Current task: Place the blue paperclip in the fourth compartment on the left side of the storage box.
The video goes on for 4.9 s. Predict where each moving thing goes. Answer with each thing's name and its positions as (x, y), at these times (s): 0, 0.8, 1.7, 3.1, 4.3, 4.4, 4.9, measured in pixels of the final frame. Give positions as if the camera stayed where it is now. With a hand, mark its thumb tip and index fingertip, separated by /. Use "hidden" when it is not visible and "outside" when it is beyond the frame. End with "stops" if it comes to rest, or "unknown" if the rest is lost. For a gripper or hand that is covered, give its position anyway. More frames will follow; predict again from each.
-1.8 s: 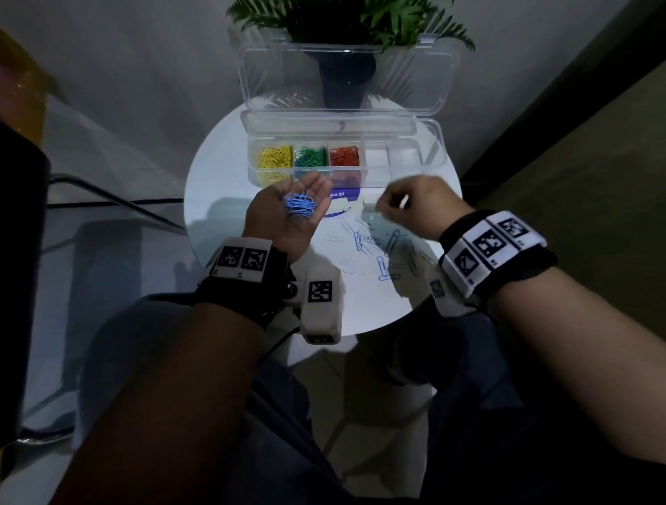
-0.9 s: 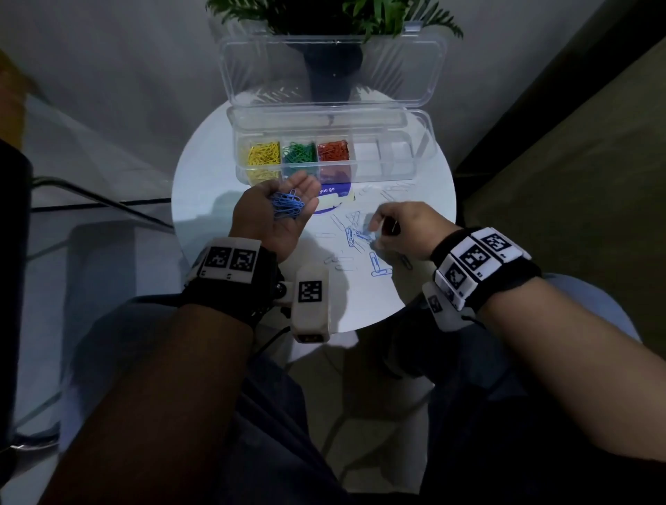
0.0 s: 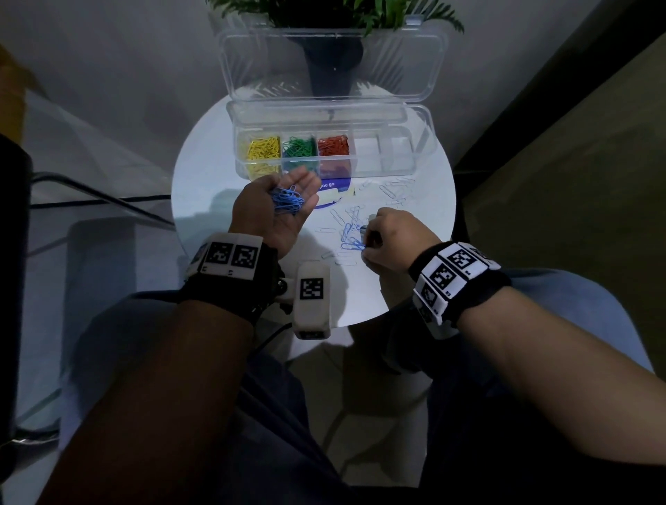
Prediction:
bunch of blue paperclips: (287, 199) (299, 206) (285, 201) (299, 204) stops
few blue paperclips: (357, 244) (333, 186) hidden hidden hidden hidden hidden
blue paperclip: hidden hidden (341, 235) (363, 229) (363, 220) (363, 220) (336, 189)
left hand: (278, 178)/(307, 170) (296, 180)/(324, 175) (276, 179)/(306, 170) (293, 183)/(325, 178) stops
right hand: (368, 248)/(368, 245) (321, 197)/(324, 196) (363, 210)/(365, 213) (373, 242)/(378, 244) (373, 225)/(374, 219) (371, 217)/(375, 216) (341, 189)/(345, 190)

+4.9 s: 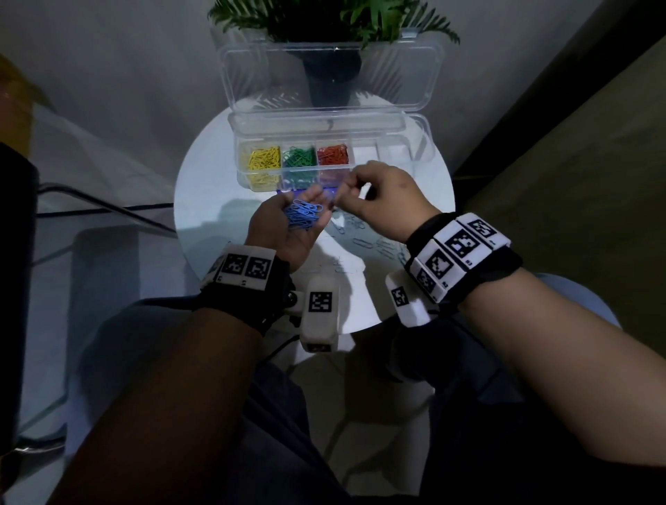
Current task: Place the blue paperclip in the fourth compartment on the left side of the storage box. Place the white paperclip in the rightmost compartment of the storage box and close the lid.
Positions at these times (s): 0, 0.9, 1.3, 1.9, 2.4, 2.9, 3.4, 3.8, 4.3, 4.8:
bunch of blue paperclips: (302, 214) (362, 127) (366, 159) stops
blue paperclip: hidden hidden (404, 262) (404, 262) (385, 251) (364, 138) hidden hidden hidden hidden
bunch of white paperclips: hidden hidden hidden (326, 263) (326, 263) (326, 263) (326, 251) (321, 244) (331, 230) (357, 174)
bunch of white paperclips: hidden hidden hidden (351, 217) (351, 217) (351, 217) (342, 226) (347, 227) (350, 228) (404, 160)
left hand: (296, 193)/(327, 184) (355, 99)/(377, 106) (377, 101)/(396, 119) (274, 229)/(276, 222) (298, 241)/(300, 219) (250, 254)/(234, 239) (327, 267)/(315, 242) (328, 265)/(303, 217) (327, 247)/(322, 238) (372, 184)/(361, 183)
right hand: (340, 198)/(344, 199) (397, 166)/(393, 161) (422, 160)/(407, 159) (391, 221)/(381, 216) (389, 240)/(389, 244) (366, 134)/(361, 131) (348, 256)/(350, 233) (345, 264)/(361, 223) (359, 234)/(356, 230) (400, 161)/(409, 161)

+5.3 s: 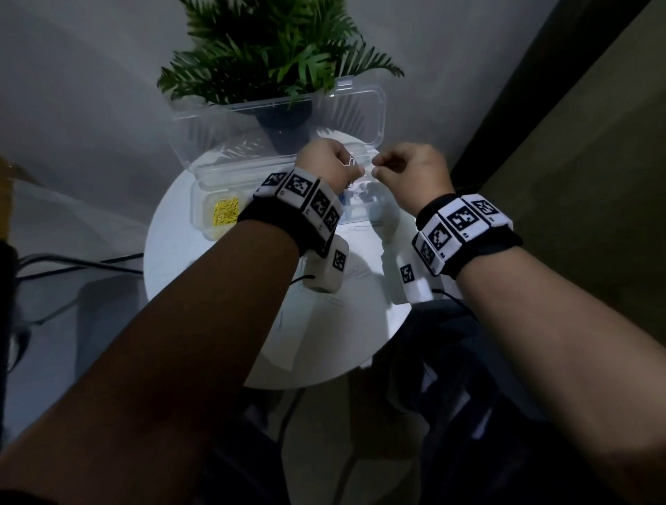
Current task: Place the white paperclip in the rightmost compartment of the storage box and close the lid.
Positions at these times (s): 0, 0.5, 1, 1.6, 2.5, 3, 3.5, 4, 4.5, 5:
bunch of white paperclips: (353, 165) (360, 191) (360, 191) (360, 191) (360, 191) (360, 191) (360, 191) hidden hidden hidden
bunch of white paperclips: hidden (312, 269) (312, 269) (312, 269) (311, 275) (313, 271) (304, 245) (341, 177) (359, 191) (359, 191)
bunch of white paperclips: hidden (328, 274) (328, 274) (328, 274) (322, 278) (322, 272) (343, 240) (357, 186) (365, 191) hidden
left hand: (363, 166)/(351, 168) (309, 213)/(317, 215) (276, 270)/(282, 249) (284, 273)/(280, 250) (310, 291)/(308, 252) (304, 275)/(305, 265) (297, 250)/(294, 247) (339, 190)/(335, 190) (349, 169)/(353, 164) (296, 292)/(293, 275)
right hand: (374, 168)/(374, 162) (377, 231)/(366, 225) (345, 254)/(334, 243) (375, 248)/(364, 240) (320, 299)/(324, 267) (331, 271)/(327, 269) (342, 244)/(340, 242) (357, 184)/(362, 177) (391, 183)/(380, 180) (348, 272)/(339, 265)

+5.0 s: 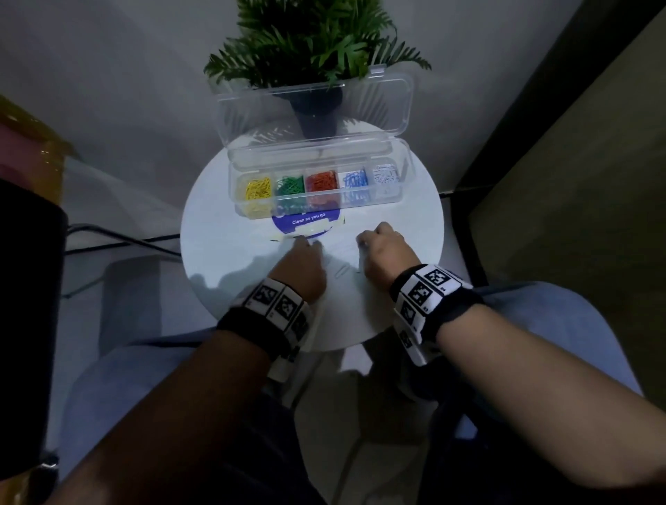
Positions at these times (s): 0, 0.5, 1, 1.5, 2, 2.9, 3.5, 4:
few white paperclips: (341, 270) (342, 268) (342, 263) (337, 240) (373, 165) hidden hidden hidden
few white paperclips: hidden (349, 266) (347, 263) (394, 221) (410, 155) hidden hidden hidden
white paperclip: hidden hidden hidden hidden (371, 276) (364, 270) (381, 190) hidden
left hand: (321, 266)/(318, 251) (339, 267)/(335, 259) (332, 260)/(336, 257) (333, 240)/(338, 243) (370, 175)/(369, 171) (287, 213)/(296, 210) (251, 238)/(255, 237) (242, 123)/(236, 104)
right hand: (370, 250)/(361, 245) (352, 262)/(351, 255) (356, 260)/(350, 261) (374, 235)/(379, 233) (397, 166)/(396, 157) (364, 269)/(366, 260) (381, 192)/(381, 192) (395, 96)/(395, 75)

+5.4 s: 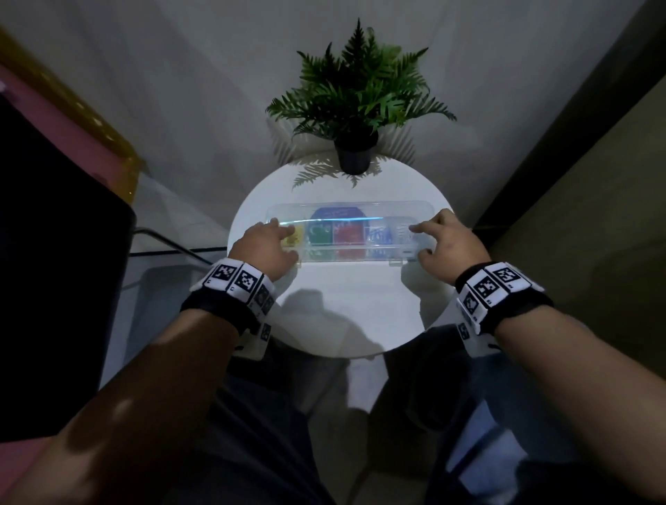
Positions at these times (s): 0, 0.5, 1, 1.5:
right hand: (423, 248)/(412, 226) (407, 257)/(411, 226) (406, 252)/(413, 228) (405, 248)/(413, 224)

